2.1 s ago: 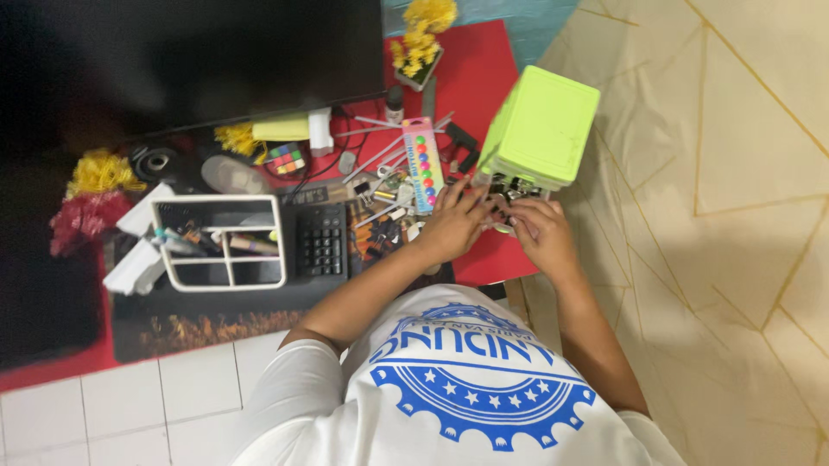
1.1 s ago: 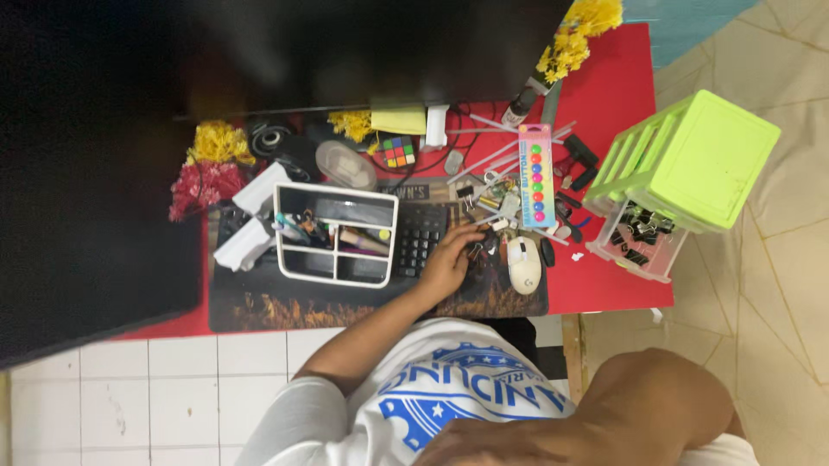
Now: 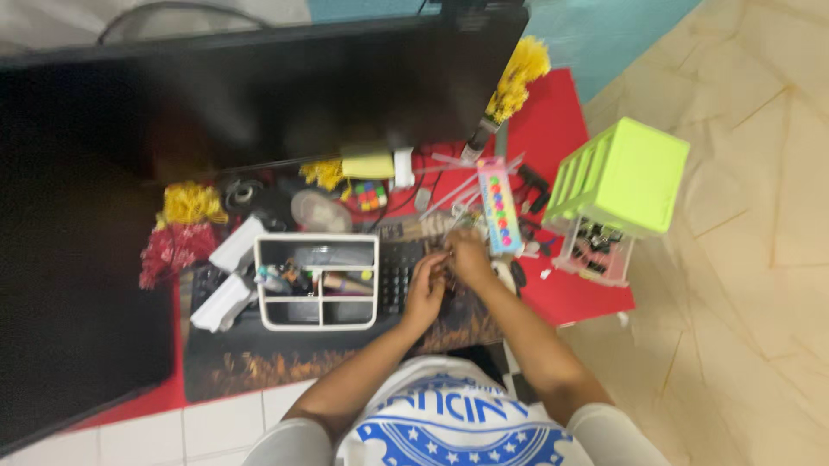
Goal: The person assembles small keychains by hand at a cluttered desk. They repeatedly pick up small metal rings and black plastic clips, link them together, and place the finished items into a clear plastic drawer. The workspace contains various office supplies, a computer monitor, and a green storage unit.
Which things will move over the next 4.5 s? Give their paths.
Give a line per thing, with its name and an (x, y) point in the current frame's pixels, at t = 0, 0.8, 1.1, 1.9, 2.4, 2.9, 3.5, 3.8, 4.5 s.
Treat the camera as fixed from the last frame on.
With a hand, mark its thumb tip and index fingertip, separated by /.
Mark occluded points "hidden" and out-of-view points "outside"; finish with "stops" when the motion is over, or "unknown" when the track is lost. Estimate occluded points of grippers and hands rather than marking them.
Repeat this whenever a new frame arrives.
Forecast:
black binder clip: (447, 252) (499, 249) (519, 258) (536, 250) (529, 247) (538, 266) (516, 268) (527, 272) (530, 250)
left hand: (440, 278)/(443, 257) (495, 244)/(499, 238) (514, 247)/(518, 245) (538, 245)/(539, 238) (533, 257)/(529, 240) (540, 280)/(543, 264) (516, 273)/(515, 260) (517, 276)/(518, 272) (521, 256)/(519, 253)
right hand: (448, 252)/(450, 244) (518, 280)/(516, 268) (539, 288)/(534, 277) (566, 283)/(561, 271) (560, 287)/(560, 277) (576, 285)/(573, 275) (544, 298)/(546, 289) (551, 286)/(554, 288) (559, 275)/(559, 274)

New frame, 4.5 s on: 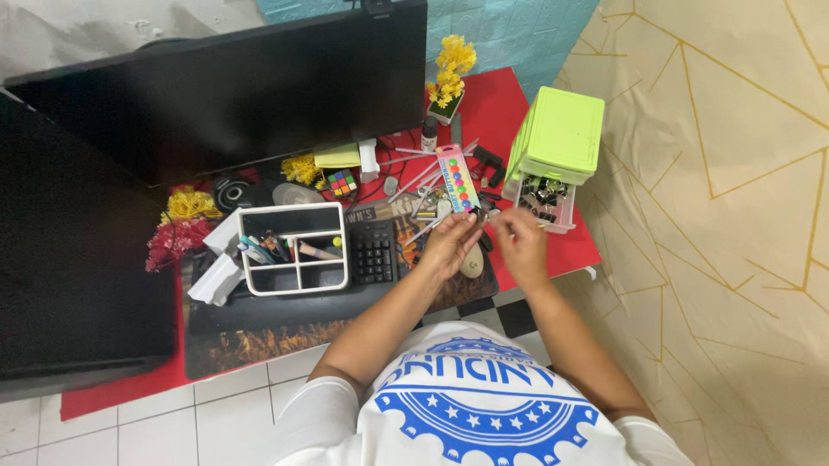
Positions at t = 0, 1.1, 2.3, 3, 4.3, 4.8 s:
black binder clip: (479, 215) (457, 223) (560, 220) hidden hidden hidden
black binder clip: hidden hidden (428, 246) (428, 246) (399, 256) (443, 223)
left hand: (470, 219)/(468, 217) (453, 233)/(451, 225) (550, 235)/(547, 223) (529, 239)/(535, 211) (378, 234)/(379, 219) (431, 242)/(430, 230)
right hand: (496, 224)/(496, 222) (459, 235)/(468, 213) (571, 219)/(572, 211) (564, 225)/(567, 204) (408, 272)/(397, 263) (455, 218)/(449, 215)

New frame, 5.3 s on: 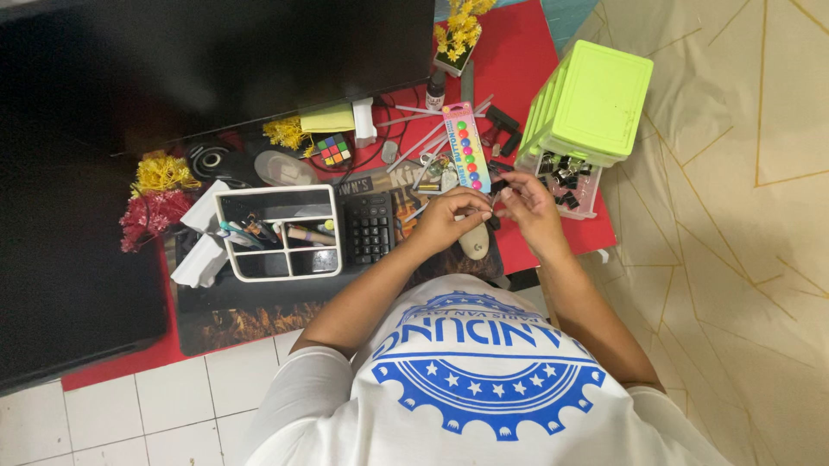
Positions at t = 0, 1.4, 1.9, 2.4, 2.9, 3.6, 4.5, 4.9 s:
black binder clip: (499, 189) (495, 191) (485, 190) (490, 200) (493, 199) (499, 202) (598, 197) (573, 193)
left hand: (487, 217)/(488, 211) (468, 194)/(477, 194) (469, 187)/(477, 183) (480, 201)/(486, 195) (488, 213)/(491, 195) (494, 214)/(496, 204) (557, 228)/(560, 188) (544, 232)/(549, 196)
right hand: (503, 195)/(503, 176) (510, 197)/(505, 187) (498, 199)/(494, 191) (490, 215)/(500, 186) (505, 209)/(509, 193) (512, 211)/(512, 195) (611, 203)/(611, 199) (575, 194)/(578, 186)

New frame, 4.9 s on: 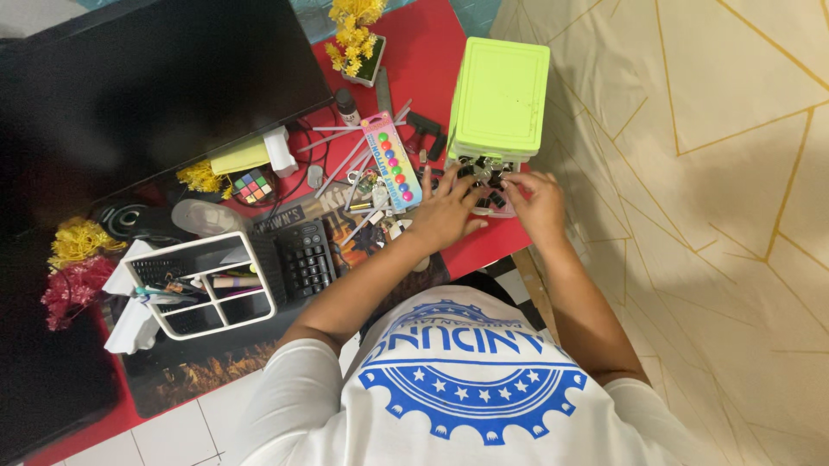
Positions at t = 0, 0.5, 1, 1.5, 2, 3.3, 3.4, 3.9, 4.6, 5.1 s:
white computer mouse: (413, 247) (413, 247) (413, 247) (413, 247) (413, 247) (413, 247) (413, 247) (383, 248) (365, 239) (371, 236)
left hand: (484, 227)/(484, 191) (480, 227)/(477, 187) (476, 230)/(475, 185) (488, 257)/(505, 251) (536, 406)/(600, 395) (481, 233)/(472, 198) (475, 231)/(469, 197) (362, 241)/(355, 220) (343, 283)/(348, 259) (384, 216)/(376, 186)
right hand: (506, 185)/(507, 177) (512, 195)/(502, 185) (510, 212)/(492, 192) (515, 206)/(510, 190) (490, 198)/(485, 190) (502, 212)/(500, 191) (498, 210)/(496, 190) (409, 263)/(402, 247) (383, 248)/(385, 224) (385, 243)/(397, 219)

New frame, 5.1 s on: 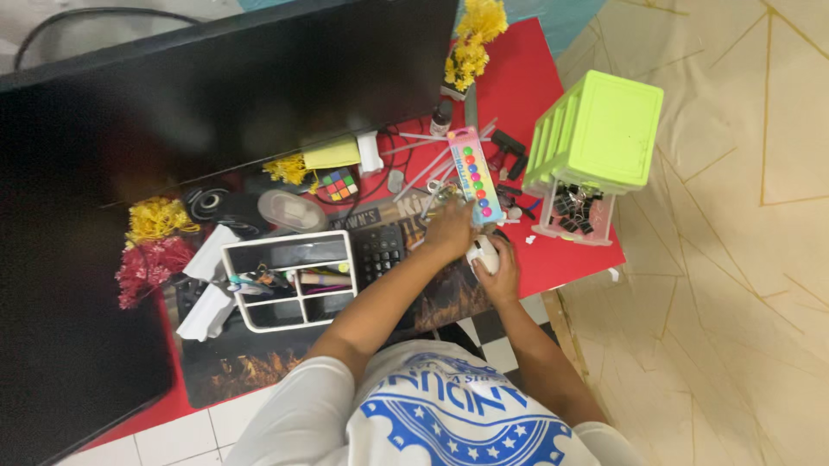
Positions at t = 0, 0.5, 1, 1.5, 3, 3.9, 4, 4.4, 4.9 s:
pack of colorful magnet buttons: (474, 177) (471, 176) (471, 180) (456, 206) (464, 231) (458, 233) (458, 234) (460, 235) (449, 241)
steel ruler: (471, 110) (470, 115) (478, 118) (463, 141) (469, 169) (460, 171) (462, 171) (465, 174) (432, 188)
left hand: (477, 231)/(473, 199) (484, 210)/(461, 166) (469, 209)/(450, 173) (449, 227)/(446, 212) (452, 267)/(454, 230) (445, 245)/(445, 235) (446, 246)/(446, 235) (445, 247)/(444, 232) (452, 237)/(456, 225)
right hand: (475, 259)/(492, 236) (473, 263)/(486, 241) (474, 264)/(487, 240) (491, 256)/(496, 238) (467, 245)/(469, 233) (466, 252)/(461, 234) (467, 252)/(460, 237) (466, 257)/(460, 236) (453, 265)/(453, 235)

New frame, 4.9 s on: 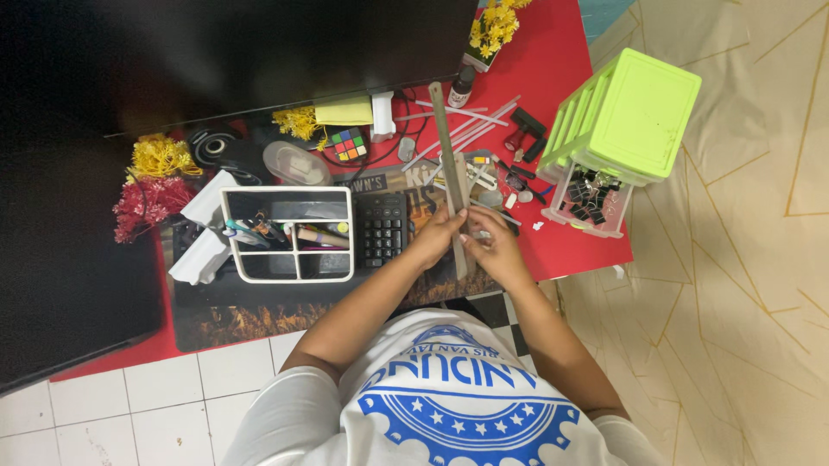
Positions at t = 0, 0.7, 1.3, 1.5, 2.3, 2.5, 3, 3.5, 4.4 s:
pack of colorful magnet buttons: (460, 215) (465, 209) (467, 207) (465, 207) (451, 198) (441, 205) (421, 220) (402, 214) (398, 208)
steel ruler: (448, 158) (443, 160) (452, 157) (451, 158) (475, 148) (479, 153) (407, 177) (376, 151) (379, 151)
left hand: (464, 210)/(470, 199) (458, 210)/(465, 193) (452, 201)/(466, 192) (446, 198)/(463, 190) (440, 192)/(450, 179) (438, 198)/(439, 181) (411, 203)/(403, 196) (397, 204)/(381, 195) (459, 235)/(463, 217)
right hand: (462, 239)/(467, 208) (467, 231)/(478, 210) (464, 229)/(476, 215) (462, 233)/(474, 217) (485, 219)/(493, 201) (479, 222)/(496, 198) (440, 236)/(434, 213) (427, 227)/(416, 209) (478, 254)/(482, 228)

